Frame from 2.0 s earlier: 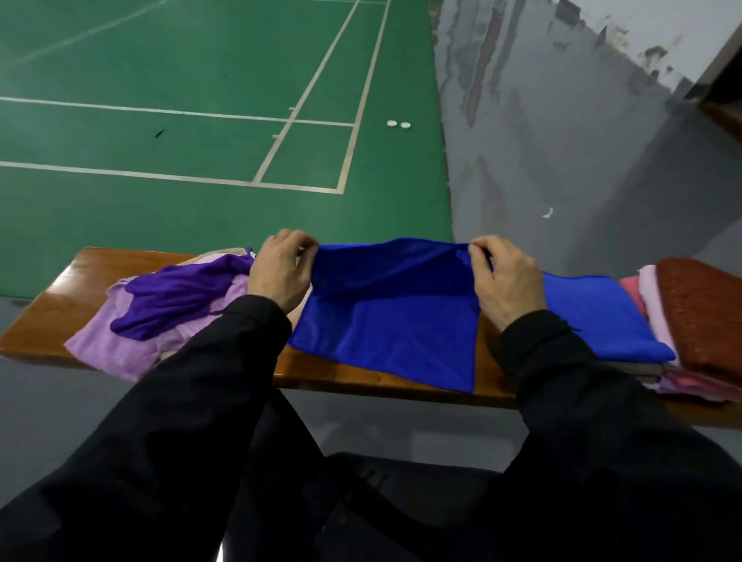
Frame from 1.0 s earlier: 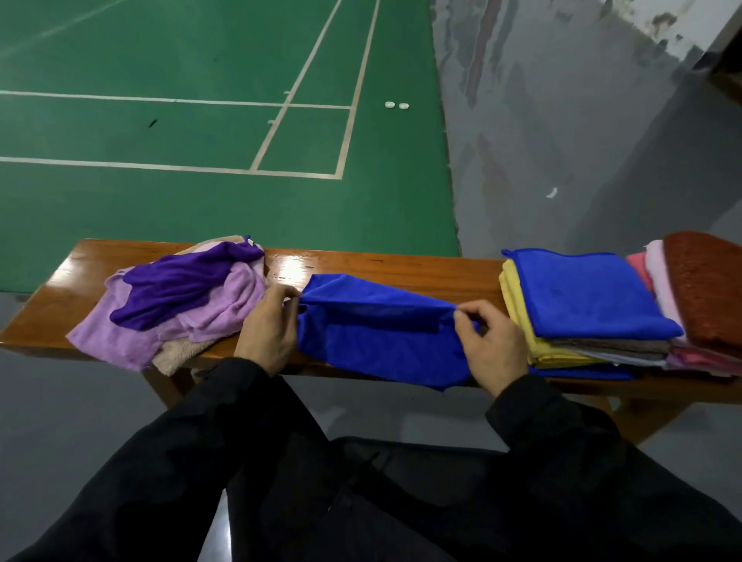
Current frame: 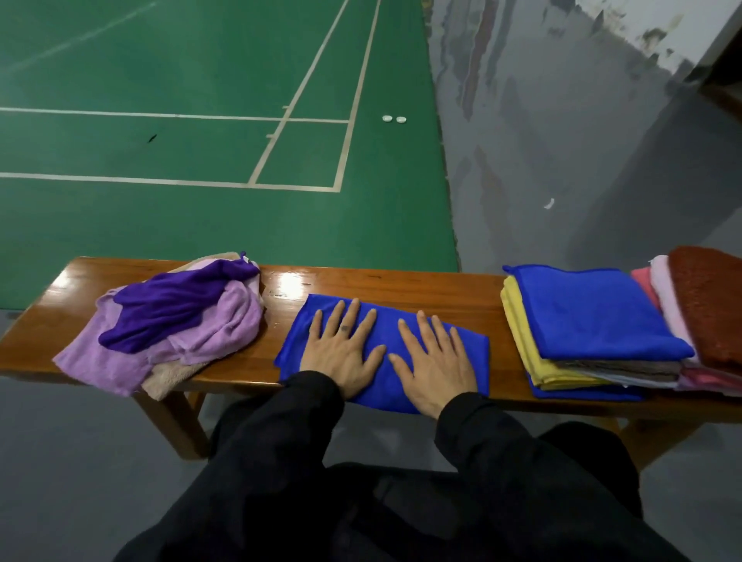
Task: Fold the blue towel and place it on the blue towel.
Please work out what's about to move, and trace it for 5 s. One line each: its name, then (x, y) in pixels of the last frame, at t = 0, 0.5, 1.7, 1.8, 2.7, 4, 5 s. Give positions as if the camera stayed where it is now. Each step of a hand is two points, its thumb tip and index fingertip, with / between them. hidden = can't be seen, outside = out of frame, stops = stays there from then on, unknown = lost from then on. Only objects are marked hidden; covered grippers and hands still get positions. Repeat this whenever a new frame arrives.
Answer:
left hand: (381, 346)/(369, 310) (324, 313)/(308, 303) (375, 334)/(357, 298) (377, 340)/(359, 302) (319, 341)/(314, 332) (311, 342)/(315, 326) (323, 282)/(318, 281)
right hand: (394, 351)/(405, 318) (407, 329)/(410, 299) (408, 350)/(413, 312) (411, 353)/(415, 315) (413, 399)/(419, 370) (448, 319)/(443, 311) (477, 291)/(470, 286)

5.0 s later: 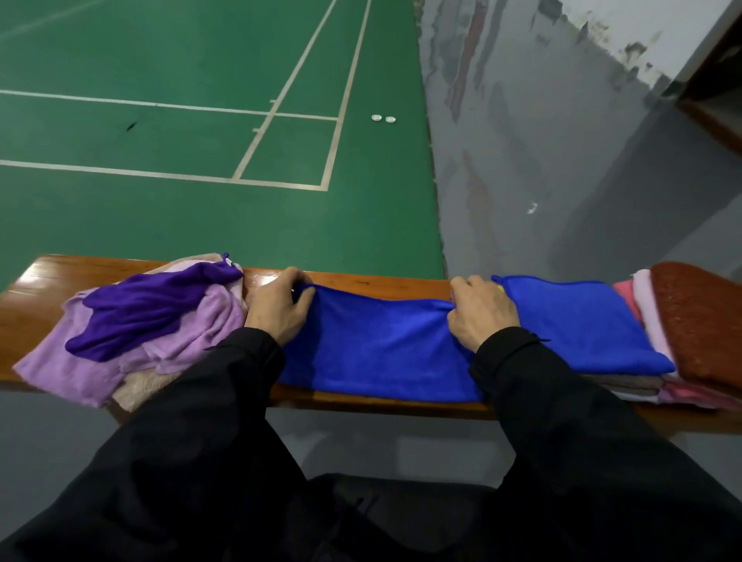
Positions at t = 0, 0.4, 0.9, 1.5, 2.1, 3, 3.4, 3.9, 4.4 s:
blue towel: (380, 348) (384, 344) (390, 344) (393, 348) (434, 352) (436, 348) (436, 349) (435, 350) (446, 357)
left hand: (310, 288)/(305, 287) (318, 298)/(312, 277) (383, 355)/(371, 312) (312, 339)/(288, 340) (419, 307)/(411, 271) (421, 375)/(408, 348) (429, 391)/(419, 361) (423, 393)/(419, 367) (419, 394)/(443, 363)
right hand: (467, 301)/(461, 296) (461, 311)/(454, 294) (404, 351)/(418, 314) (436, 377)/(445, 335) (502, 380)/(497, 345) (460, 401)/(453, 363) (464, 404)/(462, 382) (479, 378)/(475, 360) (501, 400)/(492, 384)

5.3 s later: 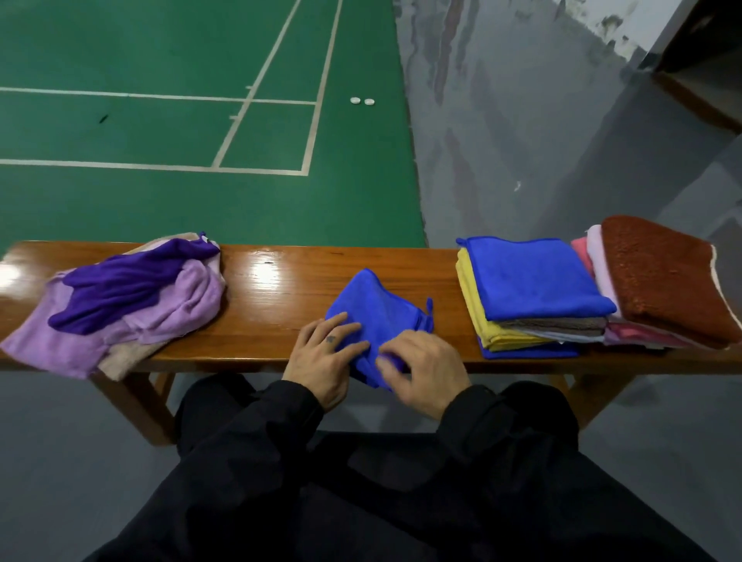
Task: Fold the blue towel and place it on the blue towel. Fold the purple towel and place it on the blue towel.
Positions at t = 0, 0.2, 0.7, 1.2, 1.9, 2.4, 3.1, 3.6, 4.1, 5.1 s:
blue towel: (376, 323) (371, 326) (367, 324) (374, 332) (368, 313) (443, 289) (521, 267) (532, 270) stops
dark purple towel: (124, 283) (124, 283) (124, 283) (124, 283) (124, 283) (124, 283) (124, 283) (124, 283) (134, 270) (299, 316)
left hand: (347, 363)/(364, 346) (344, 367)/(360, 340) (353, 361)/(369, 350) (366, 404)/(380, 382) (342, 300)/(330, 286) (438, 310)/(429, 278) (509, 287)/(490, 269) (297, 287)/(300, 291) (128, 269)/(132, 272) (312, 214)/(320, 220)
right hand: (381, 356)/(386, 354) (416, 315)/(420, 298) (415, 303)/(417, 301) (423, 326)/(433, 314) (402, 285)/(409, 284) (488, 278)/(493, 252) (522, 266)/(513, 255) (316, 286)/(311, 291) (319, 312)/(312, 318) (314, 268)/(333, 205)

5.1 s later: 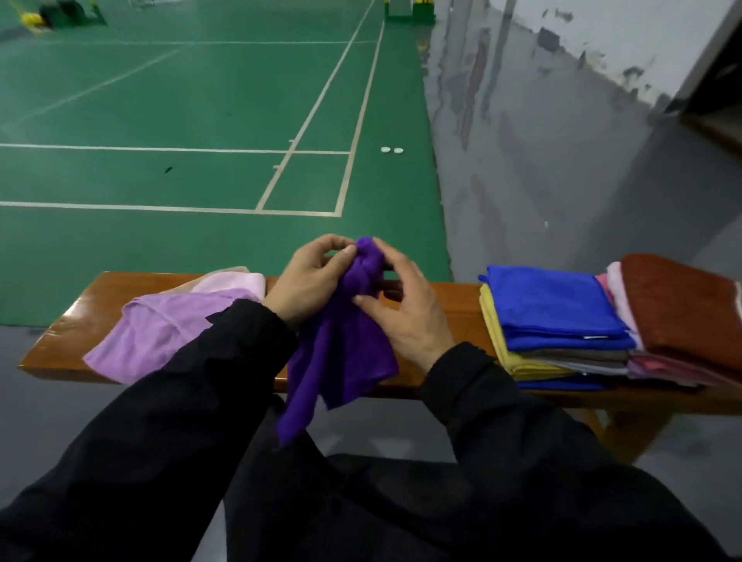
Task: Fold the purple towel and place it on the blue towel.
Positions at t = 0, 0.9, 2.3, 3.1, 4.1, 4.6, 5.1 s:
dark purple towel: (341, 336) (363, 312) (403, 338) (394, 325) (381, 288) (380, 347) (378, 326)
left hand: (354, 251)/(360, 256) (347, 254)/(348, 255) (394, 298)/(395, 262) (365, 264)/(376, 263) (319, 309)/(314, 304) (333, 394)/(329, 400) (319, 300)/(320, 303)
right hand: (355, 296)/(371, 243) (406, 268)/(397, 269) (384, 283)/(397, 240) (430, 252)/(415, 258) (454, 314)/(446, 304) (457, 393)/(459, 401) (449, 287)/(440, 288)

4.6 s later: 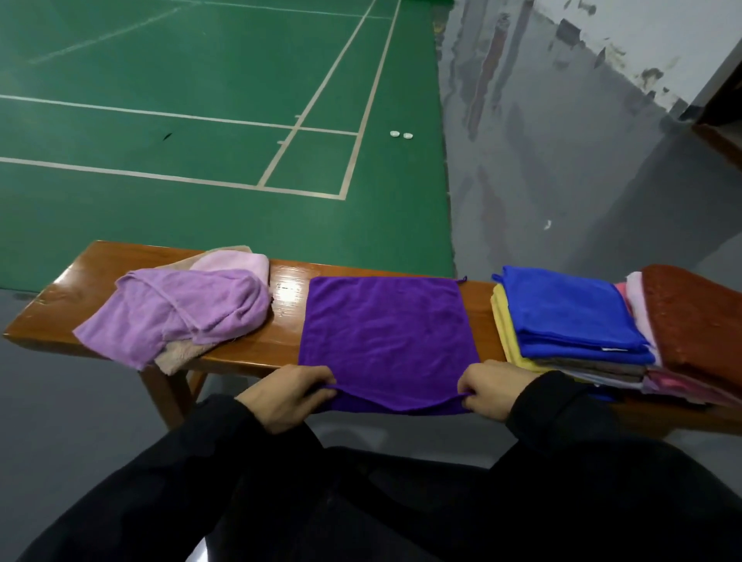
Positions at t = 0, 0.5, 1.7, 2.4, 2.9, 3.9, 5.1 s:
dark purple towel: (387, 343) (385, 320) (392, 341) (386, 347) (387, 337) (392, 321) (395, 334)
left hand: (337, 389)/(331, 394) (325, 288)/(325, 291) (376, 351)/(365, 318) (324, 310)/(325, 310) (323, 292)/(323, 295) (314, 313)/(314, 315) (369, 350)/(349, 309)
right hand: (464, 395)/(465, 404) (461, 285)/(452, 285) (395, 344)/(404, 315) (449, 306)/(451, 305) (452, 292)/(455, 292) (460, 327)/(461, 325) (409, 348)/(417, 314)

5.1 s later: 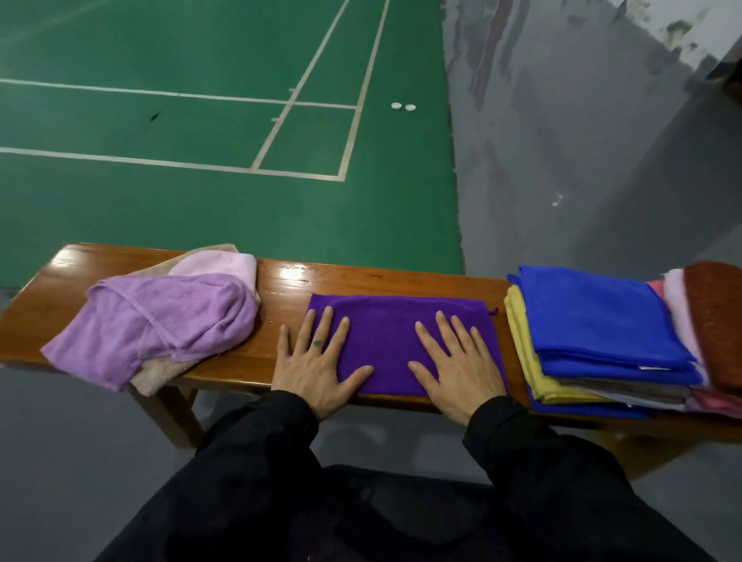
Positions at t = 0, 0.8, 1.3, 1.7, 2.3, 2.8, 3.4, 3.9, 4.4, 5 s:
dark purple towel: (398, 344) (391, 336) (381, 336) (379, 338) (379, 339) (379, 341) (386, 342) (418, 340) (433, 344) (438, 330)
left hand: (369, 364)/(345, 316) (285, 287)/(285, 289) (320, 373)/(317, 360) (308, 373)/(310, 367) (299, 352)/(303, 347) (293, 381)/(300, 373) (309, 344)/(294, 341) (393, 296)/(385, 255) (411, 340)/(402, 323) (457, 327)/(453, 307)
right hand: (413, 361)/(422, 320) (494, 282)/(490, 278) (446, 367)/(436, 357) (442, 365)/(443, 363) (451, 357)/(446, 346) (456, 379)/(453, 369) (419, 393)/(414, 347) (480, 377)/(478, 341) (484, 371)/(482, 342) (462, 323)/(474, 309)

